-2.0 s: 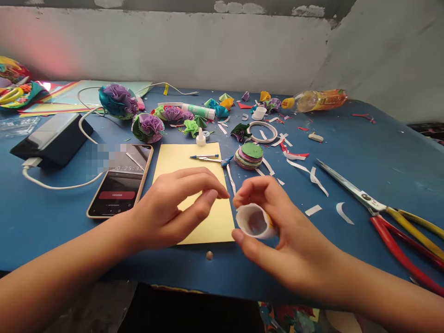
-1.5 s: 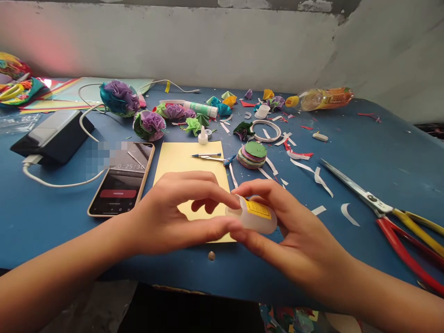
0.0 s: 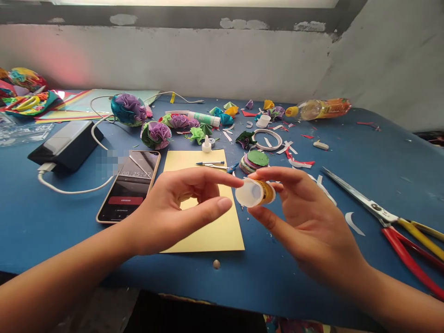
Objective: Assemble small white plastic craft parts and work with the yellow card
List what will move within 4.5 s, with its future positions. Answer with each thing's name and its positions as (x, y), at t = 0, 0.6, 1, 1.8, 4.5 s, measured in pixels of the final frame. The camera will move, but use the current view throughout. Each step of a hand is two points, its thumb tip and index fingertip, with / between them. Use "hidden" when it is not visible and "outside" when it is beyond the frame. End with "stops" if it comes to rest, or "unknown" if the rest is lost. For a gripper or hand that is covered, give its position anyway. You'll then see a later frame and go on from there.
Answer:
translucent cut bottle body with yellow label: (255, 193) (251, 196) (248, 202) (255, 202) (231, 225)
left hand: (234, 201)/(248, 189) (220, 183)/(239, 171) (214, 176)/(234, 161) (213, 171)/(232, 160) (211, 255)/(193, 218)
right hand: (252, 205)/(256, 176) (249, 208)/(249, 180) (251, 213)/(248, 186) (264, 200)/(245, 186) (232, 250)/(238, 211)

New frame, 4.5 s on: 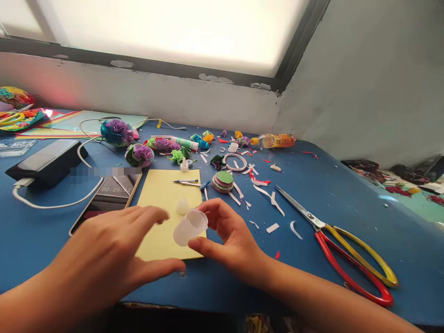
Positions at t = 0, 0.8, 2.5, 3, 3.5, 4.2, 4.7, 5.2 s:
translucent cut bottle body with yellow label: (190, 228) (160, 221) (169, 200) (167, 195) (161, 185) (168, 198) stops
blue and silver drawing compass with pencil: (198, 185) (195, 186) (221, 191) (224, 190) (225, 187) (217, 200) (218, 197) (216, 193)
left hand: (175, 257)/(164, 226) (175, 235)/(163, 231) (181, 214)/(177, 201) (178, 207)/(172, 197) (172, 184)/(171, 195) (174, 202)/(168, 199) (167, 209)/(170, 195) (176, 203)/(176, 186)
right hand: (189, 246)/(197, 218) (196, 194)/(199, 185) (233, 189)/(215, 189) (231, 189)/(219, 189) (229, 186)/(218, 187) (220, 204)/(221, 204) (222, 199)/(222, 199) (220, 198)/(220, 197)

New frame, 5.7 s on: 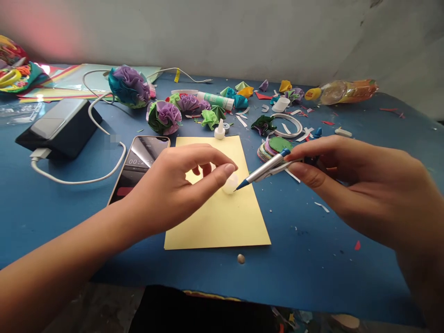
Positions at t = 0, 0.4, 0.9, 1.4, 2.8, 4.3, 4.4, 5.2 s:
blue and silver drawing compass with pencil: (284, 156) (265, 175) (265, 173) (265, 173) (266, 173) (313, 159) (313, 159) (323, 154)
left hand: (235, 169)/(236, 175) (249, 211)/(252, 213) (252, 208)/(257, 217) (255, 209)/(253, 220) (233, 168)/(231, 164) (243, 201)/(250, 199) (246, 203)/(248, 202) (245, 199)/(252, 199)
right hand: (290, 165)/(283, 158) (272, 180)/(255, 162) (272, 177)/(261, 167) (277, 179)/(261, 170) (261, 183)/(264, 172) (308, 158)/(303, 151) (307, 158)/(304, 149) (315, 151)/(314, 144)

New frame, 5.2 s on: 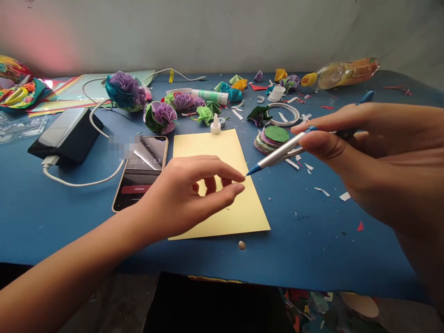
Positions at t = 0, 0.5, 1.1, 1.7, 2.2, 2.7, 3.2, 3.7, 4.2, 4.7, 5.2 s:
blue and silver drawing compass with pencil: (305, 135) (309, 132) (312, 130) (308, 133) (308, 133) (306, 134) (304, 136) (301, 139) (310, 118) (274, 142) (242, 174)
left hand: (238, 186)/(245, 186) (232, 190)/(235, 198) (230, 190)/(234, 198) (231, 191)/(234, 199) (231, 191)/(233, 199) (232, 192)/(233, 200) (235, 190)/(233, 198) (242, 186)/(241, 189) (232, 187)/(237, 192) (220, 170)/(218, 147) (222, 177)/(212, 147)
right hand: (297, 133)/(297, 127) (300, 131)/(297, 126) (302, 131)/(301, 125) (302, 133)/(300, 127) (304, 129)/(300, 123) (302, 130)/(298, 125) (303, 131)/(296, 133) (297, 136)/(292, 135) (299, 138)/(296, 135) (272, 150)/(258, 133) (250, 169)/(243, 147)

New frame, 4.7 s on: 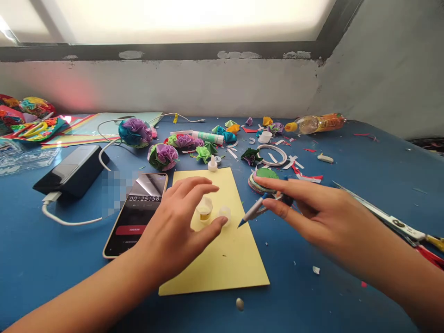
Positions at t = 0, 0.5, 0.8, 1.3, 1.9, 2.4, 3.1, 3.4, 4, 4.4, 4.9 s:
translucent cut bottle body with yellow label: (204, 209) (206, 210) (212, 213) (221, 214) (226, 217) (228, 217) (227, 217) (227, 217) (228, 216) (230, 223) (236, 231)
translucent cut bottle top: (224, 215) (224, 215) (229, 215) (252, 202) (253, 206) (253, 207) (252, 207) (254, 208) (262, 201) (256, 223) (253, 232)
blue and silver drawing compass with pencil: (266, 199) (240, 223) stops
left hand: (219, 216)/(217, 192) (221, 220)/(212, 189) (230, 227)/(212, 204) (227, 229)/(226, 197) (230, 231)/(232, 205) (232, 232)/(234, 206) (234, 232)/(235, 206) (234, 230)/(235, 203) (235, 230)/(238, 206) (238, 237)/(238, 216) (232, 244)/(240, 219)
right hand: (266, 201)/(253, 181) (248, 214)/(240, 191) (225, 225)/(221, 194) (252, 208)/(251, 174) (255, 215)/(253, 180) (256, 214)/(252, 183) (254, 216)/(254, 180) (256, 219)/(257, 180) (266, 213)/(275, 169) (260, 230)/(241, 203) (260, 257)/(254, 202)

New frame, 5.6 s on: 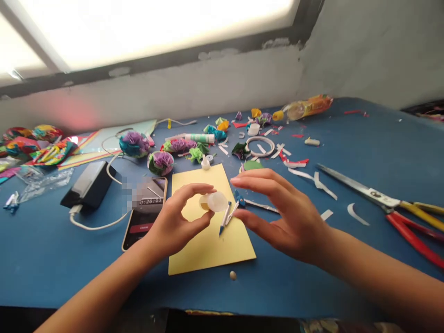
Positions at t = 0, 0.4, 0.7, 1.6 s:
translucent cut bottle body with yellow label: (212, 202) (182, 123) (188, 114) (173, 117)
translucent cut bottle top: (218, 202) (185, 124) hidden hidden
blue and silver drawing compass with pencil: (237, 203) (233, 198) (226, 210) (229, 217)
left hand: (211, 211)/(213, 190) (196, 125)/(193, 120) (197, 108)/(191, 108) (113, 176)/(119, 171)
right hand: (238, 216)/(233, 185) (220, 227)/(214, 223) (229, 222)/(218, 231) (233, 213)/(241, 225)

